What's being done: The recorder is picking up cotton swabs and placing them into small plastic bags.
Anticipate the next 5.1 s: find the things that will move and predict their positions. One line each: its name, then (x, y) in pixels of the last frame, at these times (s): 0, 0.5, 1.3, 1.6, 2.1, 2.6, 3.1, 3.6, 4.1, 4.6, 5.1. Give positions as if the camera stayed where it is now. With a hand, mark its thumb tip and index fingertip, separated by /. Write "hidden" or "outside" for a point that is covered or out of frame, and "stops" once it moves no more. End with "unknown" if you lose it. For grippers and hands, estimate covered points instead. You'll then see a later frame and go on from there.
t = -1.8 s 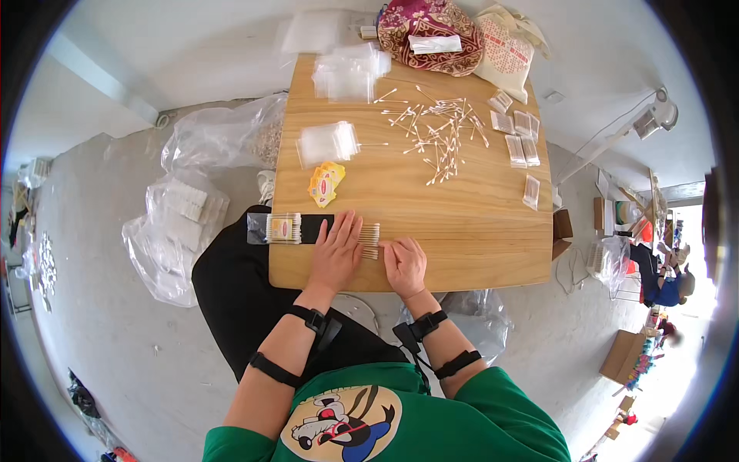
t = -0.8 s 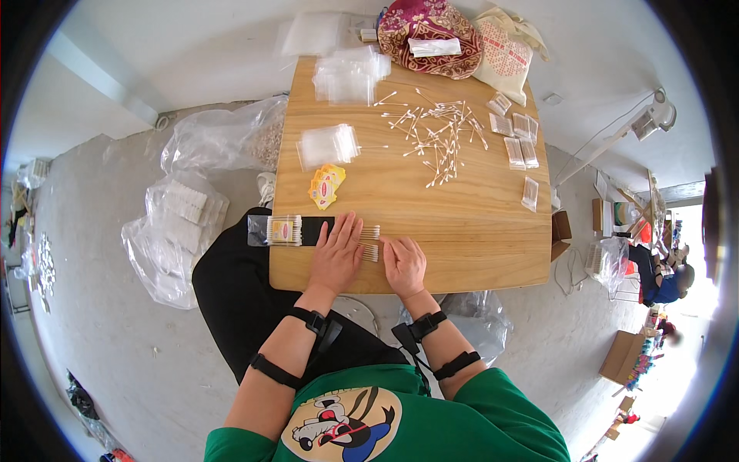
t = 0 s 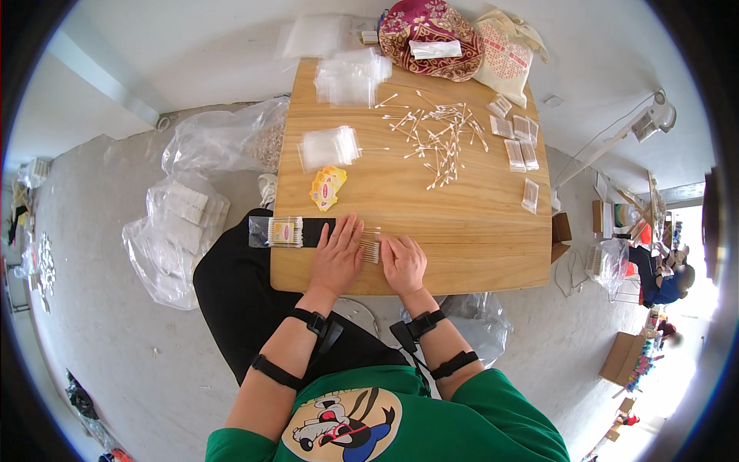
bunch of cotton swabs: (367, 246) (371, 247) (361, 243) (346, 235) (329, 233) (325, 232) (320, 232) (308, 233) (300, 233) hidden hidden
left hand: (362, 249)/(360, 221) (364, 248)/(361, 222) (351, 241)/(346, 218) (285, 214)/(272, 195) (284, 212)/(279, 194) (284, 212)/(280, 194) (266, 209)/(272, 189) (250, 212)/(269, 192) (245, 213)/(268, 194) (291, 222)/(296, 200) (335, 257)/(336, 235)
right hand: (387, 240)/(384, 237) (386, 226)/(382, 222) (369, 254)/(375, 228) (357, 250)/(361, 221) (340, 246)/(341, 217) unknown

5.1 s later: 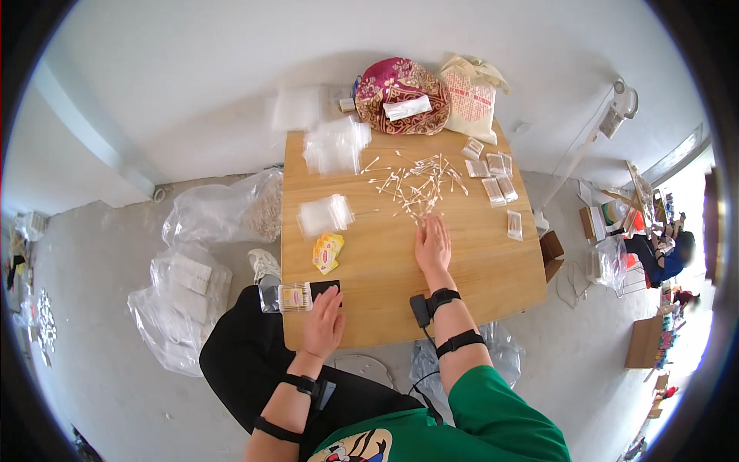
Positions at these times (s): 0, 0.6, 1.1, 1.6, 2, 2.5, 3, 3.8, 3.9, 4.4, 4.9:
bunch of cotton swabs: (425, 215) (384, 271) (375, 286) (370, 286) (373, 289) (374, 291) stops
left hand: (341, 314)/(339, 293) (364, 297)/(359, 275) (365, 299)/(360, 280) (367, 302)/(363, 286) (368, 301)/(365, 287) (369, 301)/(369, 284) (365, 299)/(363, 289) (359, 301)/(359, 292) (358, 301)/(358, 291) (366, 304)/(363, 285) (366, 301)/(359, 286)
right hand: (420, 232)/(428, 218) (408, 277)/(408, 269) (388, 290)/(388, 287) (377, 284)/(382, 281) (388, 286)/(392, 284) (384, 281)/(386, 277) (390, 285)/(393, 283) (382, 295)/(383, 293) (381, 295)/(383, 293) (378, 284)/(380, 278) (378, 279)/(382, 275)

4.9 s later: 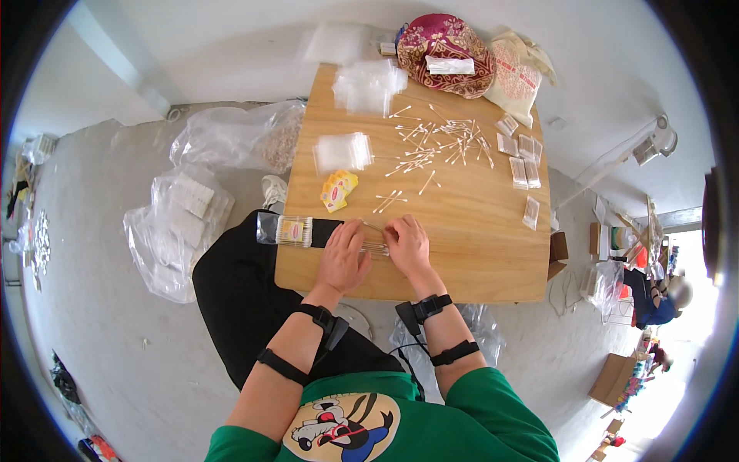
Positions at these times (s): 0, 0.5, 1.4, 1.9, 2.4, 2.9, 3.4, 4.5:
right hand: (385, 232)/(390, 228) (394, 206)/(395, 193) (406, 204)/(416, 197) (406, 203)/(409, 203) (383, 221)/(384, 219) (419, 175)/(422, 169) (396, 199)/(398, 195) (374, 208)/(371, 198)

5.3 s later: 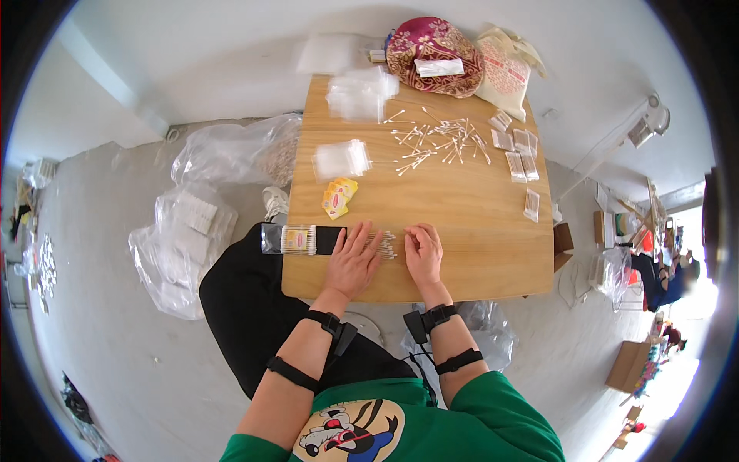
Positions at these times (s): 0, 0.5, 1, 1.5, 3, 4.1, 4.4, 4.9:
bunch of cotton swabs: (383, 245) (382, 242) (378, 241) (371, 239) stops
left hand: (377, 254)/(376, 229) (376, 252)/(372, 226) (376, 249)/(367, 220) (376, 250)/(364, 222) (372, 258)/(360, 227) unknown
right hand: (407, 235)/(407, 230) (404, 235)/(401, 228) (380, 254)/(392, 222) (375, 257)/(382, 228) (367, 258)/(375, 229) (394, 262)/(386, 254) stops

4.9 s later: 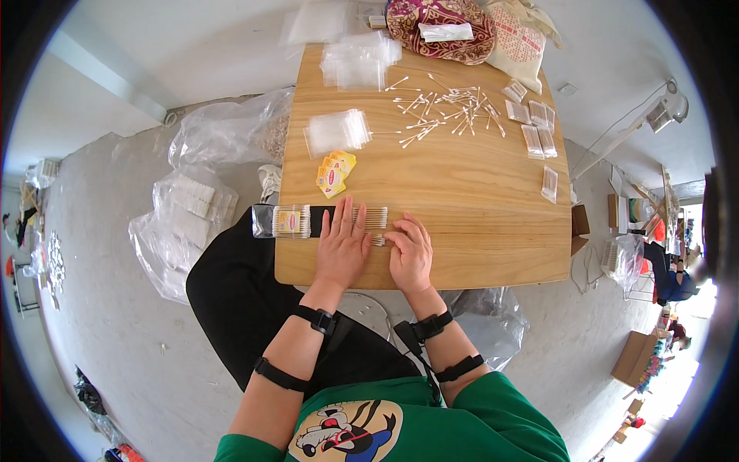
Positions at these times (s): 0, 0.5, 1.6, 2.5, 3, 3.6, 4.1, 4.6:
bunch of cotton swabs: (372, 223) (372, 223) (372, 224) (373, 229) (368, 227) (367, 226) (363, 222) (338, 222)
right hand: (399, 243)/(389, 231) (397, 242)/(389, 228) (391, 234)/(389, 219) (378, 247)/(386, 216) (374, 246)/(381, 214) (373, 243)/(379, 211) (371, 238)/(380, 207) (348, 237)/(354, 206)

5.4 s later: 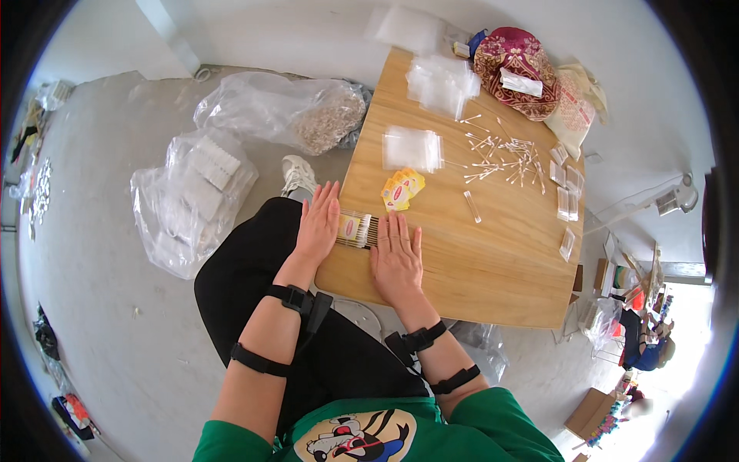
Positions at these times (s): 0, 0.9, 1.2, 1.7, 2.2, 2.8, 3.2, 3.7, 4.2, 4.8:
small clear plastic bag with yellow label: (350, 229) (350, 229) (350, 229) (350, 229) (345, 227) (332, 224) (335, 224) (304, 232) (411, 297) (437, 311)
left hand: (336, 202)/(335, 184) (306, 193)/(327, 176) (302, 192)/(327, 177) (325, 228)/(339, 194) (337, 218)/(346, 193) (320, 215)/(330, 186) (328, 215)/(336, 191) (289, 236)/(294, 203) (381, 294)/(390, 259) (397, 304)/(413, 264)
right hand: (374, 249)/(384, 217) (392, 226)/(391, 203) (377, 225)/(377, 201) (373, 249)/(386, 217) (342, 248)/(368, 210) (339, 244)/(366, 207) (328, 242)/(351, 207) (304, 248)/(312, 210) (401, 308)/(413, 308) (422, 321)/(438, 318)

